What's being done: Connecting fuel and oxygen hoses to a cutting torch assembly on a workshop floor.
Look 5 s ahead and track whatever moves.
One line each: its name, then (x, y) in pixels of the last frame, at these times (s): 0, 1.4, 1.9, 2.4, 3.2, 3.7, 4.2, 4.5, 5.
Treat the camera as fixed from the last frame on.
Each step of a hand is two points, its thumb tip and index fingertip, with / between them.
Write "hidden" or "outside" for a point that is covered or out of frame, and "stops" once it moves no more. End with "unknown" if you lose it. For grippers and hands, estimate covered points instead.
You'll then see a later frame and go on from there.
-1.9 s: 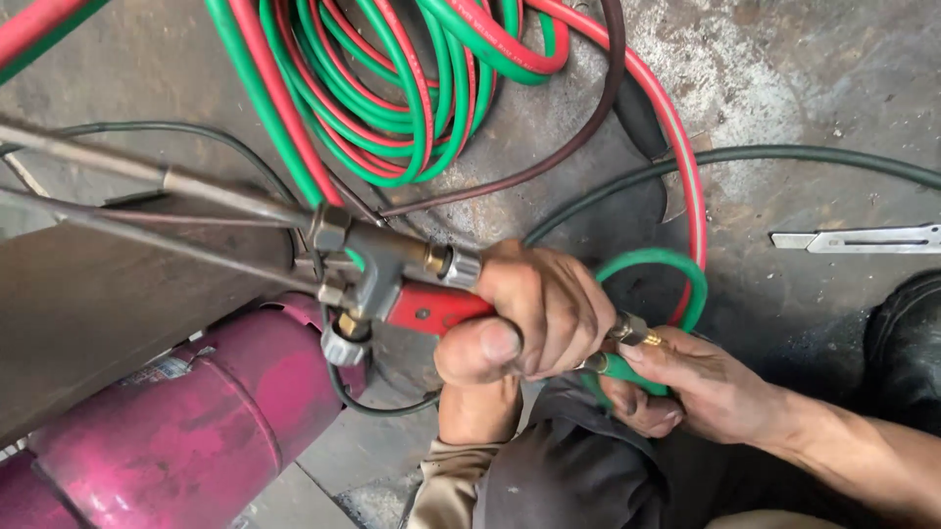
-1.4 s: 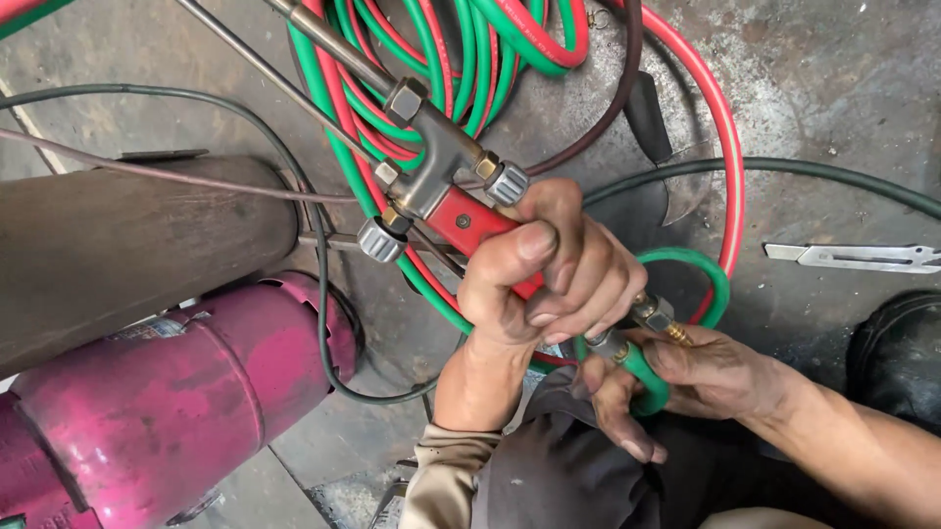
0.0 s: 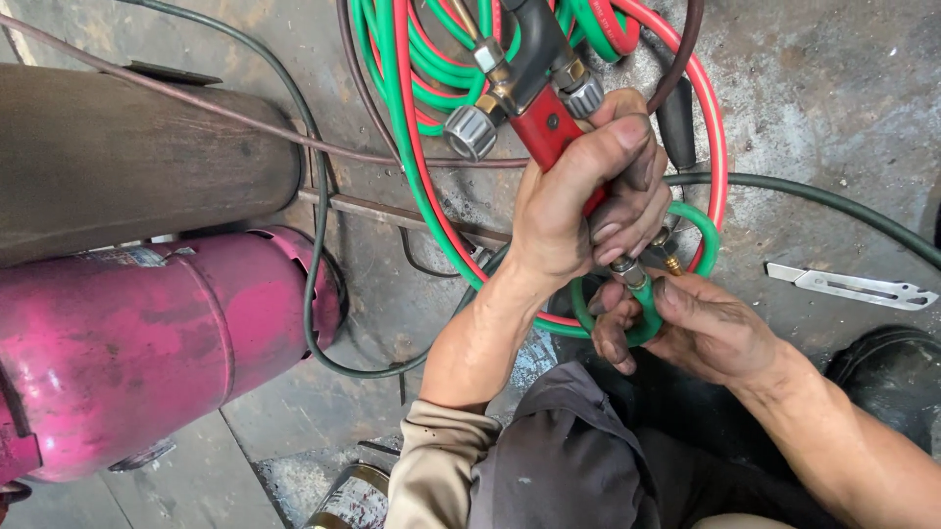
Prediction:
red-handled cutting torch: (547, 129) hidden (756, 226) (849, 199) outside outside outside outside outside
red and green twin hose: (647, 316) (645, 236) (635, 236) (703, 143) outside outside (870, 97) (843, 81) (854, 106)
left hand: (624, 121)/(617, 183) (642, 227)/(659, 220) (645, 224)/(636, 237) (592, 172)/(665, 190) outside (922, 94)/(927, 220) (758, 55)/(885, 60) (771, 49)/(858, 131) (808, 63)/(876, 139)

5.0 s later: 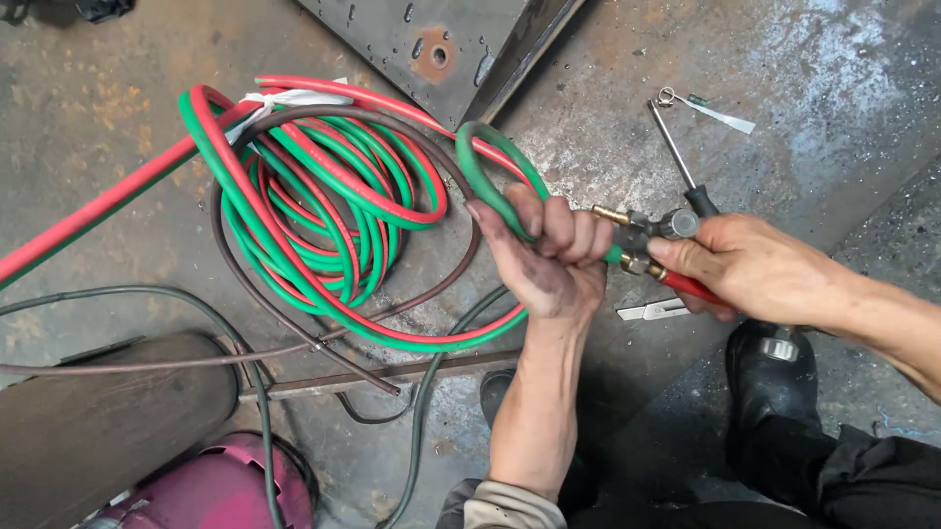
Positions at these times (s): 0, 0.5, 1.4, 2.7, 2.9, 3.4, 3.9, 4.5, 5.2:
red-handled cutting torch: (688, 282) (671, 282) (701, 264) (716, 336) (705, 364) (698, 307) (653, 255) (691, 248) (668, 282)
red and green twin hose: (512, 217) (458, 219) (462, 194) (485, 215) (481, 221) (472, 206) (469, 200) (500, 223) (481, 230)
left hand: (472, 207)/(538, 229) (417, 200)/(471, 217) (429, 184)/(487, 208) (446, 208)/(500, 253) (454, 219)/(498, 265) (439, 209)/(496, 228) (438, 194)/(495, 200) (453, 209)/(518, 234) (444, 224)/(513, 249)
right hand: (645, 242)/(704, 299) (694, 299)/(669, 297) (711, 266)/(716, 269) (744, 356)/(718, 364) (742, 368)/(677, 383) (706, 330)/(678, 311) (658, 277)/(643, 226) (692, 248)/(714, 250) (682, 280)/(691, 268)

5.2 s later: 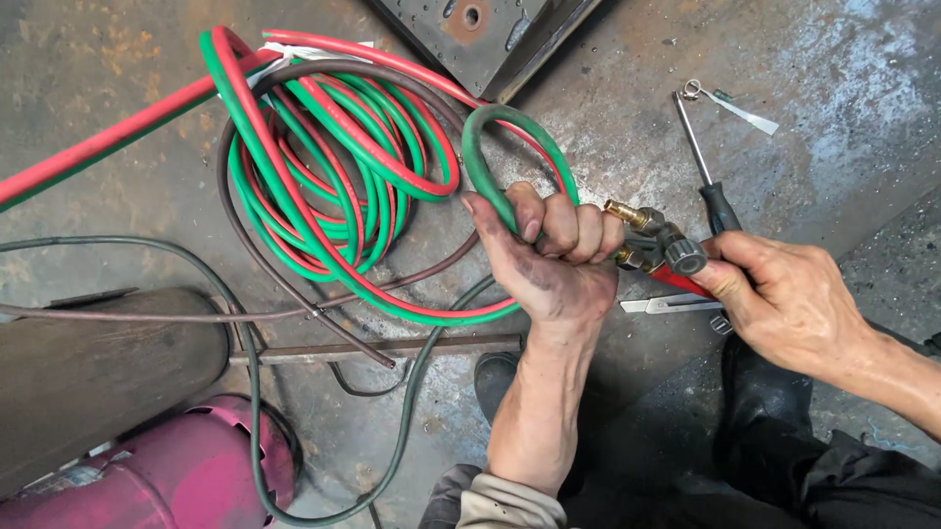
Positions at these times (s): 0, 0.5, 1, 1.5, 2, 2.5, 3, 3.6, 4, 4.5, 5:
red-handled cutting torch: (685, 276) (704, 243) (684, 276) (673, 275) (665, 257) (662, 269) (660, 235) (410, 389) (420, 450) (372, 407) (368, 346)
red and green twin hose: (503, 210) (526, 220) (513, 219) (514, 215) (529, 222) (501, 208) (572, 112) (524, 280) (512, 385) (540, 339) (577, 371)
left hand: (465, 202)/(535, 232) (477, 220)/(531, 212) (474, 214)/(541, 243) (476, 212)/(545, 240) (480, 218)/(535, 207) (458, 200)/(523, 223) (686, 226)/(684, 184) (458, 415)/(458, 382) (454, 460)/(449, 440) (450, 380)/(449, 362) (458, 344)/(454, 325)
right hand: (701, 274)/(709, 263) (703, 257)/(738, 248) (681, 266)/(701, 271) (668, 265)/(685, 279) (671, 254)/(685, 252) (662, 265)/(681, 262) (681, 227)/(659, 225) (553, 280)/(500, 238) (537, 390)/(508, 355) (558, 345)/(587, 364) (558, 354)/(584, 393)

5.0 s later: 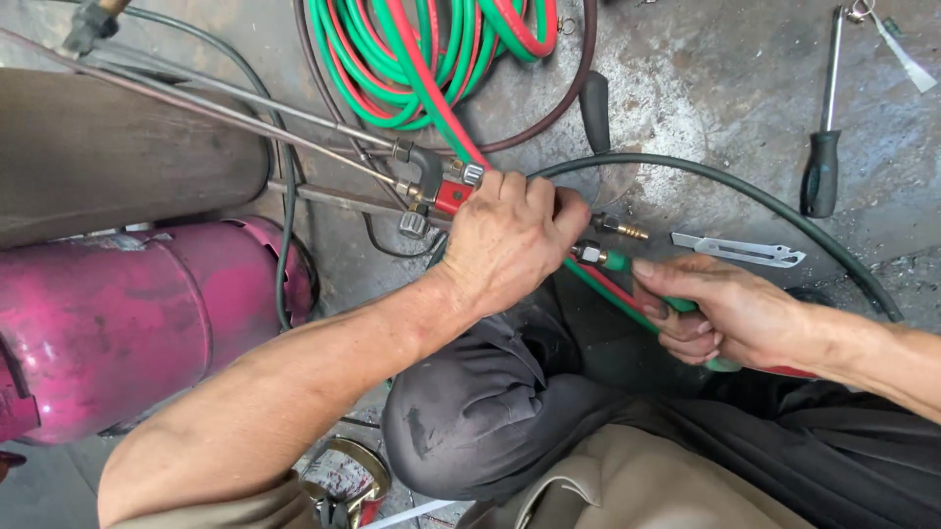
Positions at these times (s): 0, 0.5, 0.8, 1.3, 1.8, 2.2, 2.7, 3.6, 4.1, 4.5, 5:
red-handled cutting torch: (459, 200) (454, 211) (464, 262) (472, 257) (486, 219) (462, 265) (451, 282) (497, 272) (482, 294) (495, 259) (496, 305)
red and green twin hose: (662, 289) (652, 268) (656, 281) (663, 291) (701, 278) (678, 346) (664, 310) (661, 382) (639, 342) (647, 341) (654, 322)
left hand: (554, 225)/(557, 203) (565, 227)/(563, 205) (548, 281)/(558, 277) (579, 285)/(572, 276) (600, 254)/(603, 238) (582, 315)/(580, 310) (549, 317)/(568, 296) (569, 318)/(564, 315) (545, 335)/(553, 325) (579, 294)/(576, 291) (571, 339)/(576, 326)
right hand: (648, 268)/(660, 313) (652, 286)/(651, 299) (654, 306)/(682, 284) (660, 317)/(687, 311) (722, 274)/(709, 301) (703, 347)/(698, 373) (674, 346)/(701, 322) (633, 382)/(640, 399) (629, 365)/(653, 354) (648, 353)/(661, 381) (677, 343)/(668, 308)

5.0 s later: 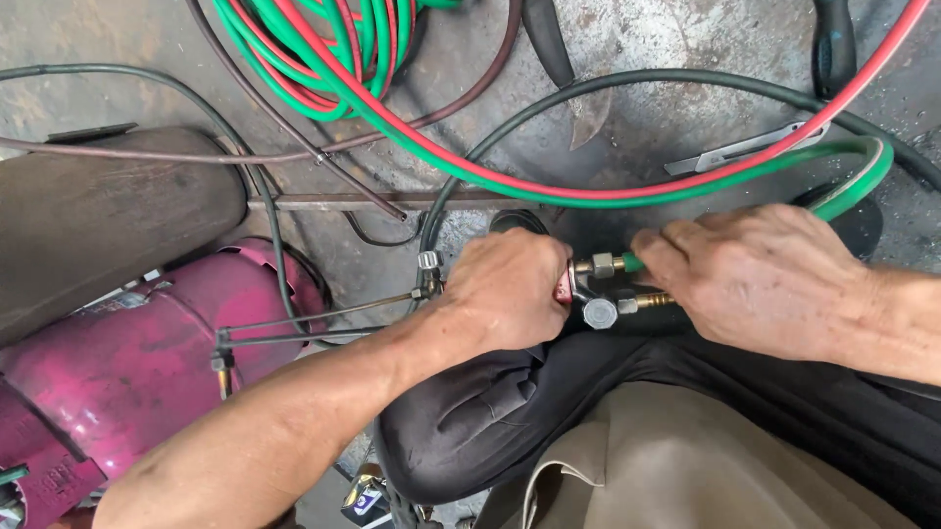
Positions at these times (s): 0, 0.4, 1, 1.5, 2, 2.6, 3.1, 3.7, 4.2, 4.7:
red-handled cutting torch: (463, 287) (452, 229) (445, 271) (466, 275) (449, 298) (411, 258) (412, 256) (435, 263) (526, 283) (465, 305)
red and green twin hose: (640, 262) (642, 269) (639, 314) (629, 273) (641, 282) (628, 248) (651, 283) (627, 288) (612, 263) (626, 279)
left hand: (551, 303)/(556, 286) (549, 247)/(548, 241) (550, 298)/(547, 296) (555, 308)/(555, 294) (532, 317)/(543, 295) (523, 239)/(517, 242) (536, 260)/(527, 262) (528, 295)/(535, 280) (545, 319)/(540, 296) (544, 322)/(548, 296)
right hand: (668, 280)/(653, 241) (644, 278)/(647, 273) (638, 340)/(651, 327) (661, 293)/(640, 263) (674, 299)/(657, 254) (634, 230)/(650, 271) (666, 276)/(679, 309) (638, 315)/(665, 300) (689, 269)/(612, 241) (653, 298)/(628, 257)

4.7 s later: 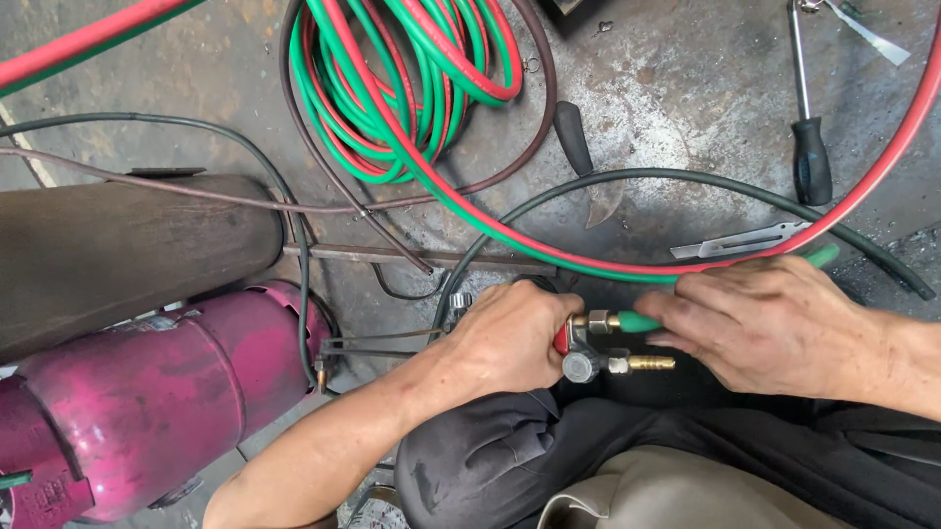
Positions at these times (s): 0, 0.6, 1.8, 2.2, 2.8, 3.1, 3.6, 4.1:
red-handled cutting torch: (493, 332) (466, 257) (491, 267) (532, 274) (556, 314) (547, 282) (504, 252) (505, 234)
red and green twin hose: (641, 322) (633, 300) hidden (720, 317) (713, 322) (727, 256) (708, 246) (687, 247)
left hand: (563, 355)/(569, 332) (555, 274)/(551, 272) (592, 322)/(589, 305) (606, 330)/(596, 324) (601, 351)/(610, 344) (616, 309)/(639, 290) (599, 271)/(605, 259) (598, 251)/(605, 239)
right hand: (664, 342)/(644, 303) (629, 293)/(647, 323) unknown

